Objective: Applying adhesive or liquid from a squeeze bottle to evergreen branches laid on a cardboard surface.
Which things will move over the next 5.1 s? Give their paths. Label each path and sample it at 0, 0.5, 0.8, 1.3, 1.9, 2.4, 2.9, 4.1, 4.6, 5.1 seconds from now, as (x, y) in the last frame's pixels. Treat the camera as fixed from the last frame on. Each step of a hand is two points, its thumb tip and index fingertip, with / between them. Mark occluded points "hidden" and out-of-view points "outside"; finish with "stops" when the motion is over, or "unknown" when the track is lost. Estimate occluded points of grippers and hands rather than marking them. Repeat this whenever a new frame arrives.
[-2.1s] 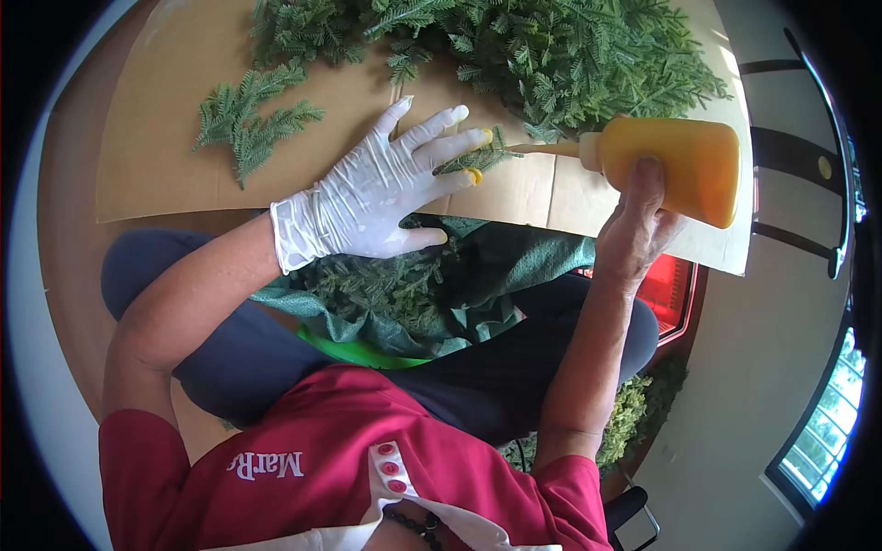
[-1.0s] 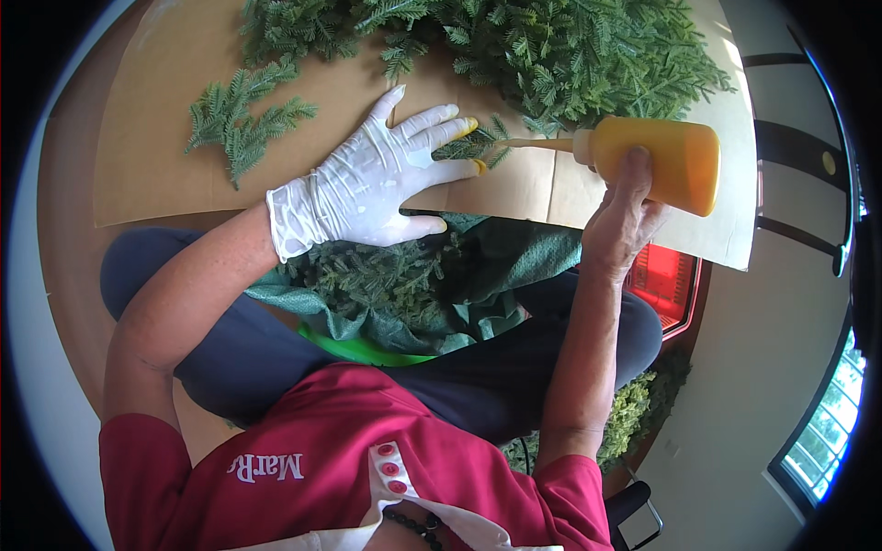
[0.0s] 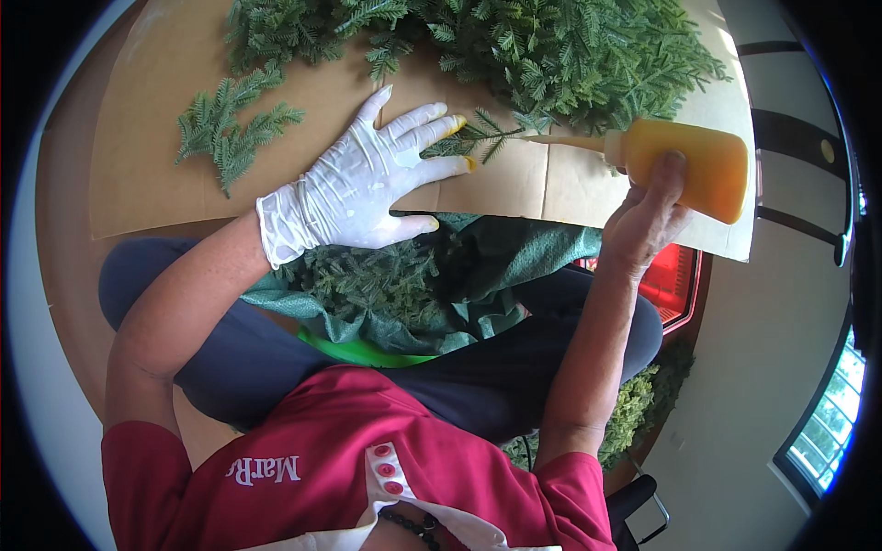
yellow squeeze bottle: (681, 165) (664, 156) (686, 167) (668, 159) (676, 158) (688, 164) (701, 172) (686, 166) (609, 136) (563, 138)
forked evergreen sprig: (258, 134) (258, 134) (258, 134) (258, 134) (258, 134) (258, 134) (258, 134) (360, 132) (447, 172) (446, 188)
left hand: (424, 215)/(464, 160) (423, 216)/(463, 162) (423, 215)/(463, 160) (423, 214)/(465, 157) (422, 212)/(462, 157) (420, 209)/(459, 161) (366, 276)/(390, 253) (322, 135)/(340, 112) (395, 171)/(408, 156) (384, 210)/(405, 189)
right hand: (672, 157)/(672, 141) (642, 146)/(651, 130) (669, 151)/(668, 138) (666, 148)/(659, 139) (663, 144)/(666, 136) (690, 155)/(676, 137) (713, 169)/(687, 138) (701, 168)/(671, 132) (640, 137)/(581, 99) (585, 134)/(534, 111)

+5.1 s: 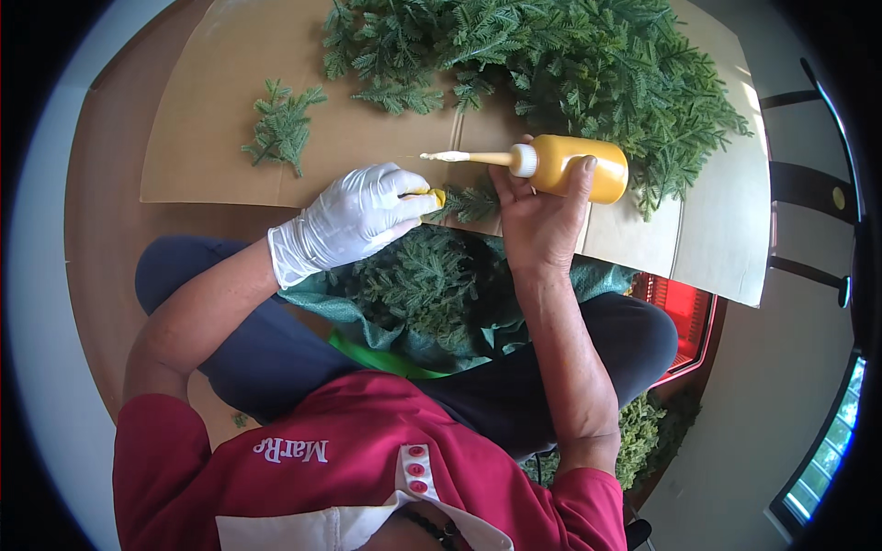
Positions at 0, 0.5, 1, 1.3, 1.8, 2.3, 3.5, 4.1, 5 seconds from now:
yellow squeeze bottle: (575, 168) (588, 147) (658, 155) (687, 163) (680, 173) (677, 192) (645, 187) (626, 187) (626, 189)
forked evergreen sprig: (466, 204) (476, 194) (485, 160) (500, 157) (496, 164) (493, 166) (487, 166) (482, 164) hidden
left hand: (411, 218)/(431, 202) (418, 248)/(454, 208) (432, 242)/(467, 182) (444, 237)/(480, 176) (457, 207)/(488, 161) (465, 220)/(493, 183) (448, 227)/(490, 189) (430, 228)/(482, 199) unknown
right hand: (593, 164)/(552, 143) (605, 143)/(563, 120) (665, 155)/(648, 130) (698, 159)/(677, 136) (694, 171)/(665, 146) (676, 188)/(664, 167) (635, 179)/(633, 163) (620, 180)/(611, 169) (609, 179)/(616, 166)

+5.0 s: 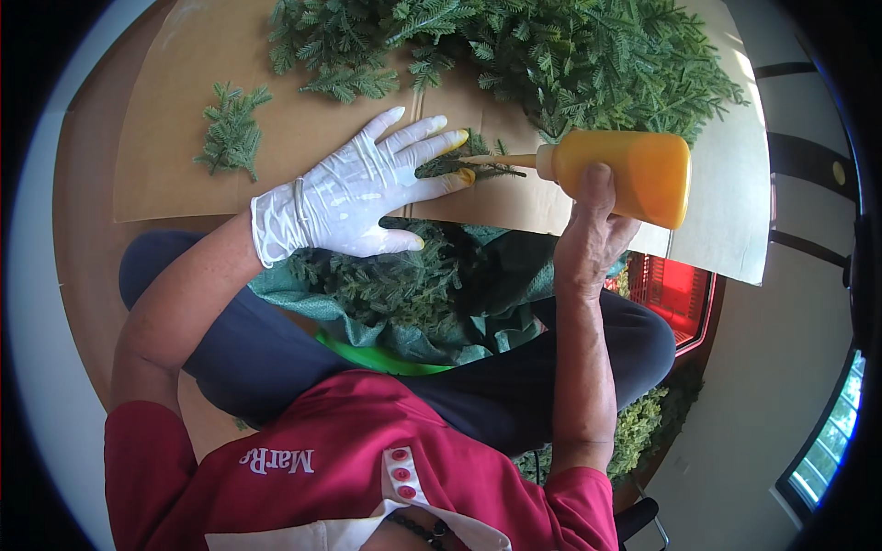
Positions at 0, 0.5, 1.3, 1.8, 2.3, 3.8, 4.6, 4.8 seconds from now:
yellow squeeze bottle: (617, 174) (617, 171) (620, 173) (629, 185) (673, 212) (680, 204) (705, 208) (699, 199)
right hand: (599, 164)/(604, 149) (582, 166)/(591, 150) (592, 169)/(599, 146) (594, 172)/(611, 158) (642, 195)/(649, 177) (654, 194)/(655, 177) (703, 200)/(690, 175) (698, 193)/(686, 170)

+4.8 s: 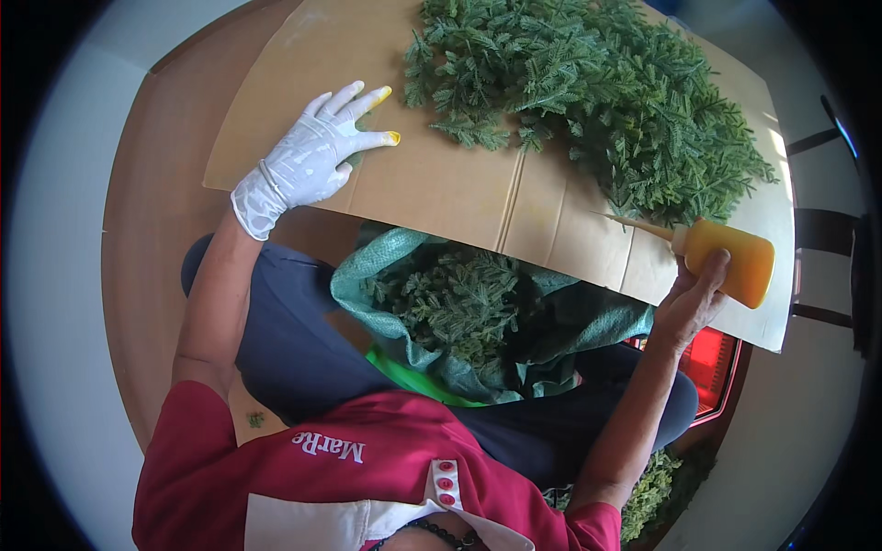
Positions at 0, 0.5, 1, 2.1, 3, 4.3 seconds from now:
yellow squeeze bottle: (726, 260) (729, 264) hidden (698, 230) (634, 210) (659, 232)
short evergreen sprig: (471, 131) (471, 131) (496, 154) (507, 206) stops
left hand: (344, 152)/(384, 135) (404, 89)/(415, 75) (455, 176)/(465, 161) (457, 243)/(488, 215) (447, 271)/(482, 222) (451, 271)/(491, 219)

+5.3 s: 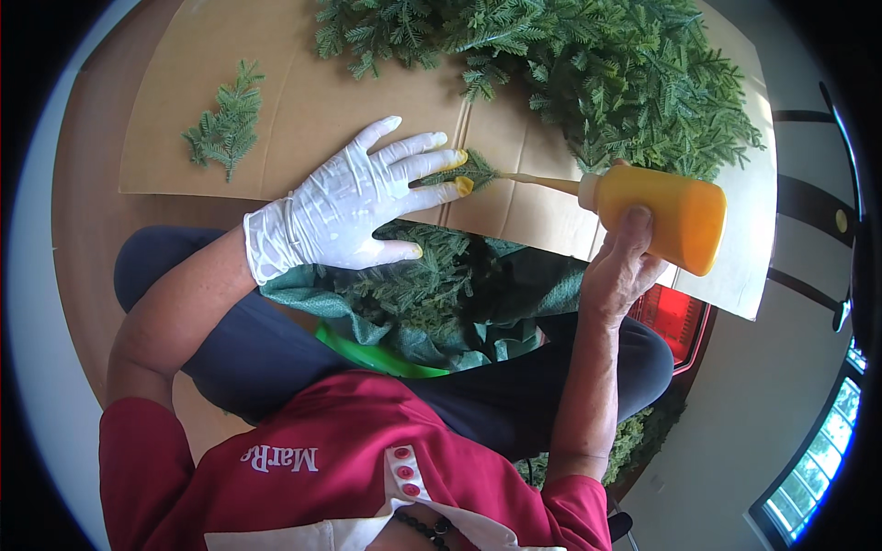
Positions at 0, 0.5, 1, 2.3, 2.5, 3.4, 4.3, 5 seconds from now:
yellow squeeze bottle: (657, 214) (665, 215) (684, 229) (786, 332) (794, 307) (768, 219) (750, 205) (717, 200)
branched evergreen sprig: (227, 127) (227, 127) (227, 127) (227, 127) (238, 97) (323, 97) outside (463, 175)
slender evergreen sprig: hidden hidden hidden hidden hidden (368, 88) (370, 111) (370, 111)
left hand: (407, 245)/(457, 186) (414, 244)/(460, 186) (412, 242)/(457, 185) (543, 239)/(590, 227) (236, 150)/(237, 113) (299, 124)/(295, 103) (283, 64)/(297, 23) (394, 214)/(439, 160)
right hand: (628, 206)/(641, 177) (648, 212)/(657, 181) (658, 212)/(662, 188) (799, 349)/(799, 296) (807, 325)/(800, 266) (783, 229)/(759, 169) (771, 213)/(735, 156) (730, 202)/(701, 161)

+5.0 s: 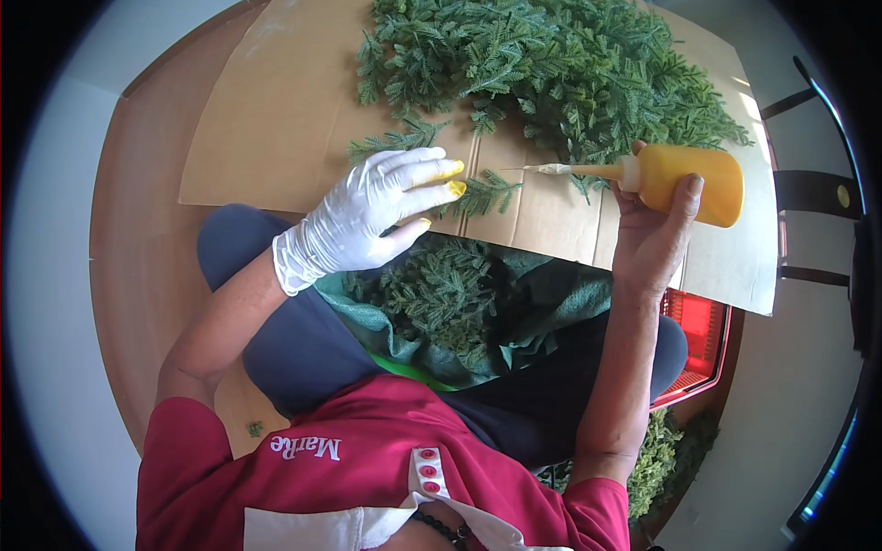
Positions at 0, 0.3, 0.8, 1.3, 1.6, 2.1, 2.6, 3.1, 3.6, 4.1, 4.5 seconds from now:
yellow squeeze bottle: (686, 182) (641, 179) (610, 189) (616, 190) (637, 190) (611, 185) (637, 185) (627, 179) (635, 175) (650, 160) (649, 157)
branched evergreen sprig: (475, 194) (487, 196) (486, 199) (487, 197) (489, 194) (485, 195) (492, 189) (500, 187) (494, 187) stops
left hand: (420, 223)/(453, 177) (421, 252)/(455, 213) (425, 261)/(459, 215) (427, 255)/(462, 215) (425, 257)/(463, 214) (429, 257)/(471, 215) (438, 257)/(481, 209) (448, 260)/(490, 212) (450, 252)/(491, 209) stops
right hand: (695, 178)/(669, 153) (639, 178)/(628, 162) (592, 187)/(594, 168) (588, 189)/(594, 171) (609, 187)/(618, 173) (591, 183)/(602, 168) (603, 182)/(617, 173) (601, 178)/(606, 172) (619, 169)/(618, 163) (630, 152)/(637, 153) (628, 151)/(640, 151)

